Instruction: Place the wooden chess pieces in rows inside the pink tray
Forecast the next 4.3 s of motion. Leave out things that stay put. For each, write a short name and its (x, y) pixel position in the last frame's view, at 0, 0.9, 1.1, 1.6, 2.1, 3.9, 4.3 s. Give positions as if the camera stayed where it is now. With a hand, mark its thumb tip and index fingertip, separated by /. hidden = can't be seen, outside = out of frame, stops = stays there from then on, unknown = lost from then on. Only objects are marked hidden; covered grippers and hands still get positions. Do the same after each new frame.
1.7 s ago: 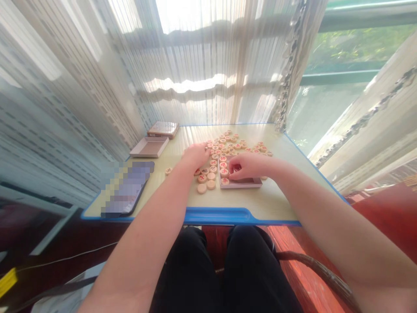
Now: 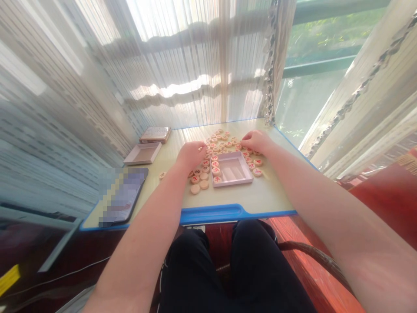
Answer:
round wooden chess piece with red character: (243, 143) (226, 170) (226, 173) (218, 173) stops
left hand: (205, 147)/(207, 149) (207, 147)/(207, 151) (205, 148)/(206, 152) (202, 144)/(203, 148) (200, 141)/(201, 146) (199, 146)/(200, 142) (194, 150)/(200, 142)
right hand: (242, 145)/(243, 143) (227, 173)/(223, 171) (228, 176)/(229, 173) (219, 181)/(218, 176) (220, 180)/(218, 177) (226, 149)/(225, 143) (229, 145)/(232, 145)

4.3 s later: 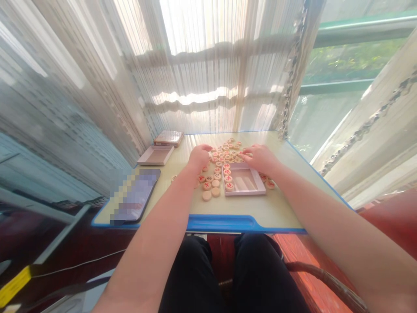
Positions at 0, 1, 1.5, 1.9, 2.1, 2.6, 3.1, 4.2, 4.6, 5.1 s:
left hand: (206, 156)/(212, 149) (214, 160)/(208, 161) (209, 159)/(209, 153) (209, 159)/(210, 155) (209, 157)/(209, 152) (210, 157)/(214, 152) (212, 158)/(216, 158) (207, 160)/(212, 153) stops
right hand: (241, 154)/(243, 154) (256, 156)/(256, 155) (265, 157)/(262, 154) (260, 156)/(260, 155) (258, 157)/(258, 156) (251, 155)/(252, 154) (256, 155)/(253, 153) (237, 147)/(238, 141) (250, 148)/(247, 147) (252, 142)/(248, 139)

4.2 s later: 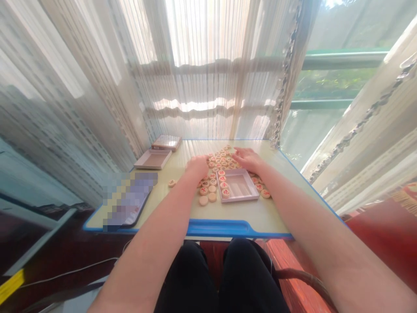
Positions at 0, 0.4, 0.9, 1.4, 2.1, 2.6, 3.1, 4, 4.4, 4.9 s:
round wooden chess piece with red character: hidden (244, 155) (247, 151) (233, 167) (231, 182) (230, 181) (229, 183) (231, 182) (228, 176) (228, 175)
right hand: (233, 155)/(234, 149) (245, 156)/(242, 155) (247, 151)/(243, 147) (234, 170)/(229, 168) (234, 187)/(234, 184) (233, 177)/(230, 179) (235, 184)/(235, 182) (231, 187)/(233, 183) (226, 179)/(230, 179) (228, 177)/(232, 180)

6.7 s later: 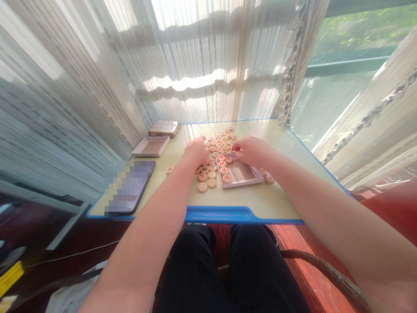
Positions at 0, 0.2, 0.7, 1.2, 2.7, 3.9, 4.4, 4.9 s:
round wooden chess piece with red character: (229, 160) (229, 160) (229, 160) (229, 160) (225, 171) stops
left hand: (205, 146)/(206, 140) (207, 145)/(210, 143) (208, 151)/(215, 149) (211, 150)/(215, 149) (213, 149)/(216, 143) (204, 147)/(208, 144) (204, 147)/(210, 145) (205, 147)/(212, 146)
right hand: (238, 152)/(233, 153) (238, 153)/(232, 153) (231, 155)/(230, 157) (233, 155)/(233, 155) (224, 174)/(241, 174) (256, 136)/(260, 139) (261, 140)/(265, 143) (253, 147)/(256, 146)

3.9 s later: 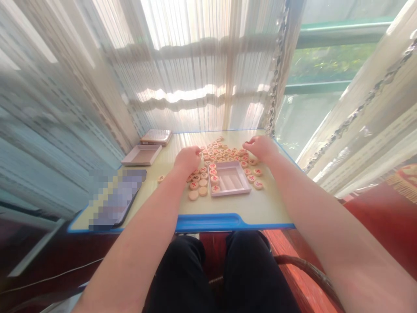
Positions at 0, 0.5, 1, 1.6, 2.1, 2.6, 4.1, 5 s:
round wooden chess piece with red character: hidden hidden hidden (242, 148) (242, 147) (244, 149) (224, 178) (225, 180)
right hand: (245, 145)/(249, 147) (249, 148)/(254, 152) (243, 155)/(246, 154) (238, 153)/(239, 149) (239, 154)/(240, 151) (242, 154)/(242, 151) (228, 181)/(227, 177) (229, 183)/(225, 177)

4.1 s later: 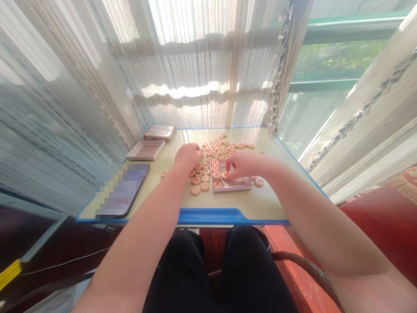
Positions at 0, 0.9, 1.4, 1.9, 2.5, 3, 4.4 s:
round wooden chess piece with red character: (225, 175) (227, 177) (226, 176) (219, 182) (226, 183) (228, 181) (218, 183)
right hand: (230, 178)/(229, 174) (231, 180)/(227, 173) (230, 180)/(229, 176) (219, 189)/(218, 182) (224, 179)/(222, 178) (232, 184)/(228, 179) (218, 187)/(219, 184)

